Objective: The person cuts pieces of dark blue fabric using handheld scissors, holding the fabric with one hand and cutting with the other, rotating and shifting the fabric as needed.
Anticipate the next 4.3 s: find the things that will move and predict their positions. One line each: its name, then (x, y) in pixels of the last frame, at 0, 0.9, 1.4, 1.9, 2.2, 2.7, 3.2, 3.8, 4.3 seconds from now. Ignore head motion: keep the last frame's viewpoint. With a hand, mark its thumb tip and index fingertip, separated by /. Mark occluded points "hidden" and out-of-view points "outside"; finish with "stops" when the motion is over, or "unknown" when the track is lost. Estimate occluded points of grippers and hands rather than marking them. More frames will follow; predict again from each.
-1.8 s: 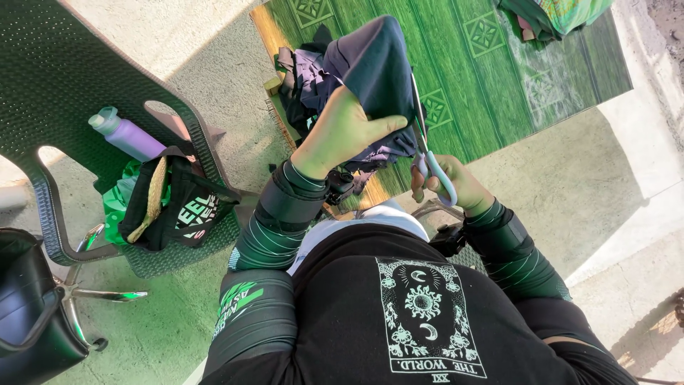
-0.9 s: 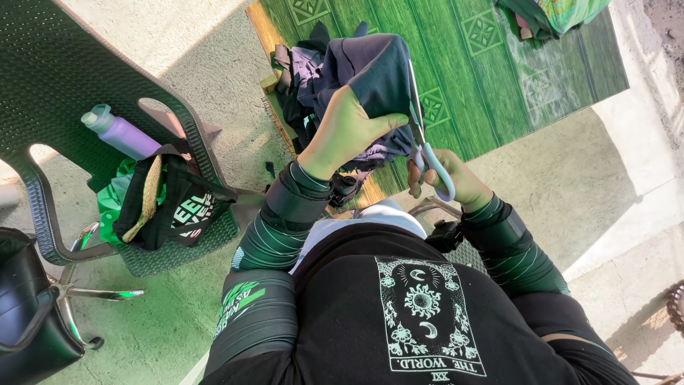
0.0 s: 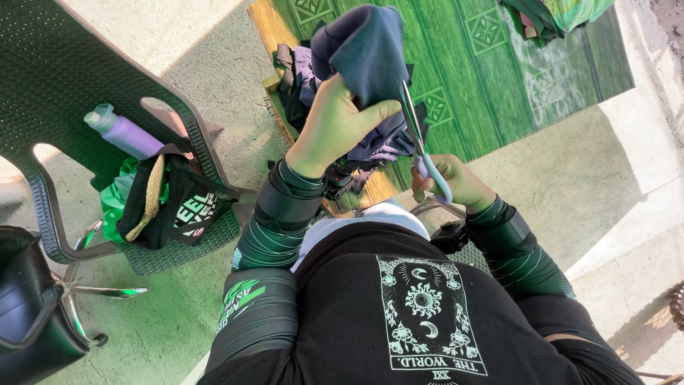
scissors with lavender handles: (421, 151) (420, 151) (419, 140) (417, 142) (422, 139) (417, 138) (423, 131) (417, 129) (412, 131)
dark blue fabric piece: (367, 56) (359, 52) (382, 68) (365, 58) (368, 59) (360, 60) (381, 61) (380, 72) (358, 56)
left hand: (397, 107)/(387, 80) (397, 102)/(389, 72) (406, 121)/(398, 88) (384, 87)/(383, 61) (406, 110)/(395, 81) (398, 96)/(388, 59) (389, 83)/(395, 63) (404, 115)/(400, 85) (369, 75)/(383, 78)
right hand: (418, 183)/(419, 181) (421, 184)/(421, 183) (429, 182)/(414, 174) (414, 172)/(420, 177) (425, 177)/(416, 172) (414, 170)/(419, 172) (430, 172)/(414, 169) (417, 168)/(419, 174) (422, 169)/(407, 173)

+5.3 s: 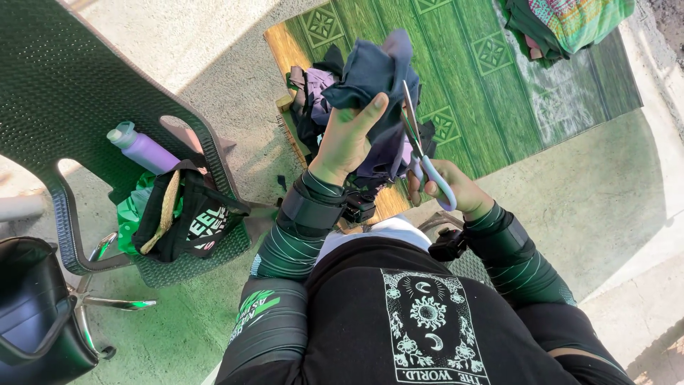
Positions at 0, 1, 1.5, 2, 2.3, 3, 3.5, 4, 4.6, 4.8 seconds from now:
scissors with lavender handles: (419, 152) (417, 151) (423, 156) (403, 192) (395, 207) (414, 177) (427, 157) (423, 144) (423, 153) (423, 152)
dark blue fabric piece: (376, 79) (383, 75) (392, 121) (387, 153) (374, 173) (368, 79) (387, 74) (364, 64) (375, 90) (371, 89)
left hand: (381, 101)/(387, 103) (359, 84)/(364, 80) (367, 108)/(381, 111) (364, 95)/(390, 137) (392, 171)/(368, 174) (344, 86)/(366, 80) (386, 87)/(391, 95) (375, 80)/(370, 62) (364, 87)/(353, 40) (359, 90)/(334, 42)
right hand: (430, 192)/(415, 188) (428, 182)/(412, 186) (429, 189)/(419, 184) (420, 222)/(422, 216) (413, 235)/(410, 222) (428, 207)/(423, 189) (433, 198)/(423, 188) (434, 182)/(416, 178) (435, 189)/(417, 186) (436, 190)/(417, 188)

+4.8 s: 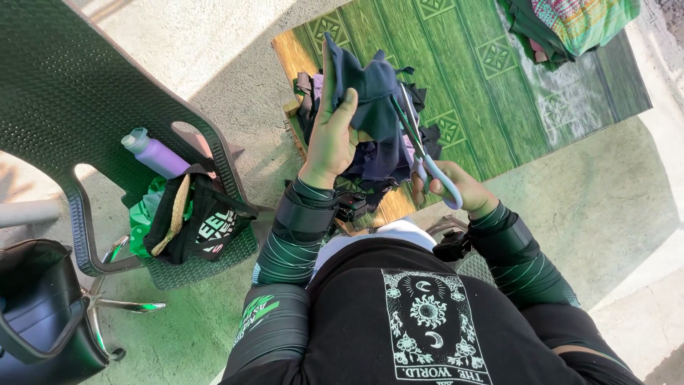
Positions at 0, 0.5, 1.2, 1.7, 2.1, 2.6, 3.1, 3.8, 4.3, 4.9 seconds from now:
scissors with lavender handles: (421, 151) (419, 145) (422, 142) (418, 149) (417, 142) (430, 139) (415, 159) (416, 161) (421, 162) (424, 162)
dark blue fabric piece: (368, 90) (372, 95) (384, 97) (380, 95) (367, 87) (393, 90) (357, 114) (365, 111) (375, 112) (373, 103)
left hand: (355, 90)/(331, 45) (383, 114)/(327, 58) (398, 127)/(356, 64) (401, 130)/(348, 68) (394, 119)/(322, 66) (352, 101)/(380, 97) (357, 106)/(381, 103) (338, 96)/(373, 80) (349, 103)/(383, 83) (343, 97)/(378, 85)
right hand: (435, 188)/(417, 187) (429, 182)/(413, 180) (440, 178)/(416, 176) (435, 188)/(416, 190) (430, 178)/(417, 183) (437, 175)/(423, 174) (420, 190)/(425, 196) (423, 190)/(428, 198) (441, 195)/(424, 198) (438, 195)/(433, 197)

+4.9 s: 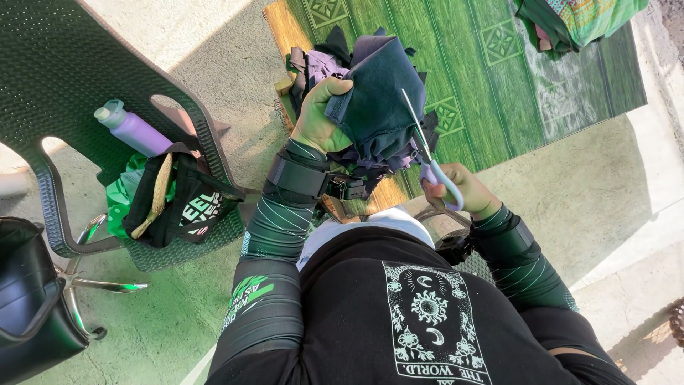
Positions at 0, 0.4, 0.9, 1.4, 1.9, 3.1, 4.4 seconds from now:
scissors with lavender handles: (426, 155) (424, 153) (425, 147) (432, 142) (428, 141) (428, 141) (438, 122)
dark blue fabric piece: (379, 92) (391, 100) (390, 81) (388, 84) (389, 89) (397, 74) (406, 112)
left hand: (348, 83)/(384, 72) (373, 135)/(402, 88) (399, 111)/(397, 62) (389, 113)/(388, 40) (394, 119)/(391, 42) (395, 68)/(405, 52) (399, 95)/(411, 63)
right hand: (440, 190)/(433, 191) (435, 188)/(419, 187) (440, 183)/(420, 182) (452, 181)/(423, 182) (441, 181)/(418, 177) (427, 173)/(429, 181) (454, 165)/(425, 163)

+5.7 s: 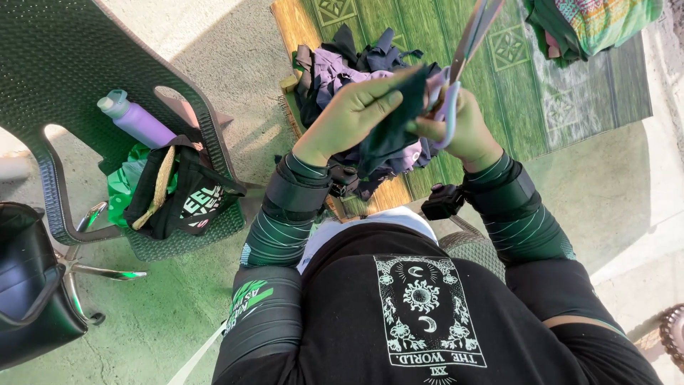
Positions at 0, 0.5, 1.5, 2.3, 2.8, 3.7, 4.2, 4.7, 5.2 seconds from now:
scissors with lavender handles: (453, 77) (412, 53) (478, 42) (427, 134) (427, 128) (420, 131) (418, 133) (416, 127) (422, 128)
dark blue fabric piece: (395, 118) (382, 86) (392, 94) (403, 51) (406, 52) (385, 56) (382, 43) stops
left hand: (402, 102)/(419, 69) (401, 115)/(398, 104) (377, 85)/(407, 89) (417, 91)/(416, 69) (420, 93)/(423, 71) (382, 53)/(400, 38) (382, 42)/(405, 36) (379, 39)/(404, 44) (400, 64)/(408, 22)
right hand: (413, 129)/(419, 91) (381, 99)/(394, 81) (444, 84)/(448, 71) (412, 164)/(415, 145) (415, 157)/(418, 154) (411, 157)/(416, 149) (413, 169)/(411, 163) (406, 162)/(414, 157) (415, 161)/(418, 163)

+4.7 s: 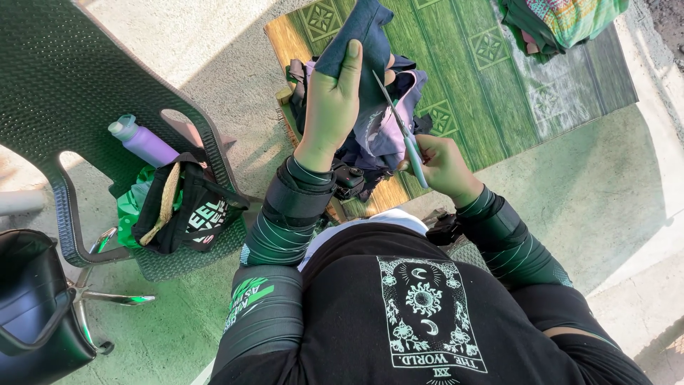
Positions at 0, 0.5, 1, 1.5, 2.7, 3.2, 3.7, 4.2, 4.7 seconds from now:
scissors with lavender handles: (405, 132) (411, 132) (413, 125) (410, 128) (411, 128) (410, 126) (414, 117) (417, 120) (422, 117)
dark blue fabric piece: (361, 51) (365, 53) (369, 55) (365, 55) (363, 50) (367, 50) (386, 62) (380, 68) (386, 78)
left hand: (358, 48)/(383, 52) (379, 70)/(384, 32) (397, 93)/(396, 46) (402, 95)/(388, 39) (390, 77)/(386, 63) (390, 82)/(387, 70) (404, 104)/(402, 75) (400, 88)/(395, 42) (408, 101)/(410, 60)
right hand: (398, 166)/(405, 161) (407, 164)/(410, 166) (406, 163)/(408, 158) (399, 160)/(405, 155) (404, 161)/(408, 160) (401, 157)/(408, 162) (412, 151)/(404, 149) (411, 150)/(406, 145) (412, 150)/(412, 152)

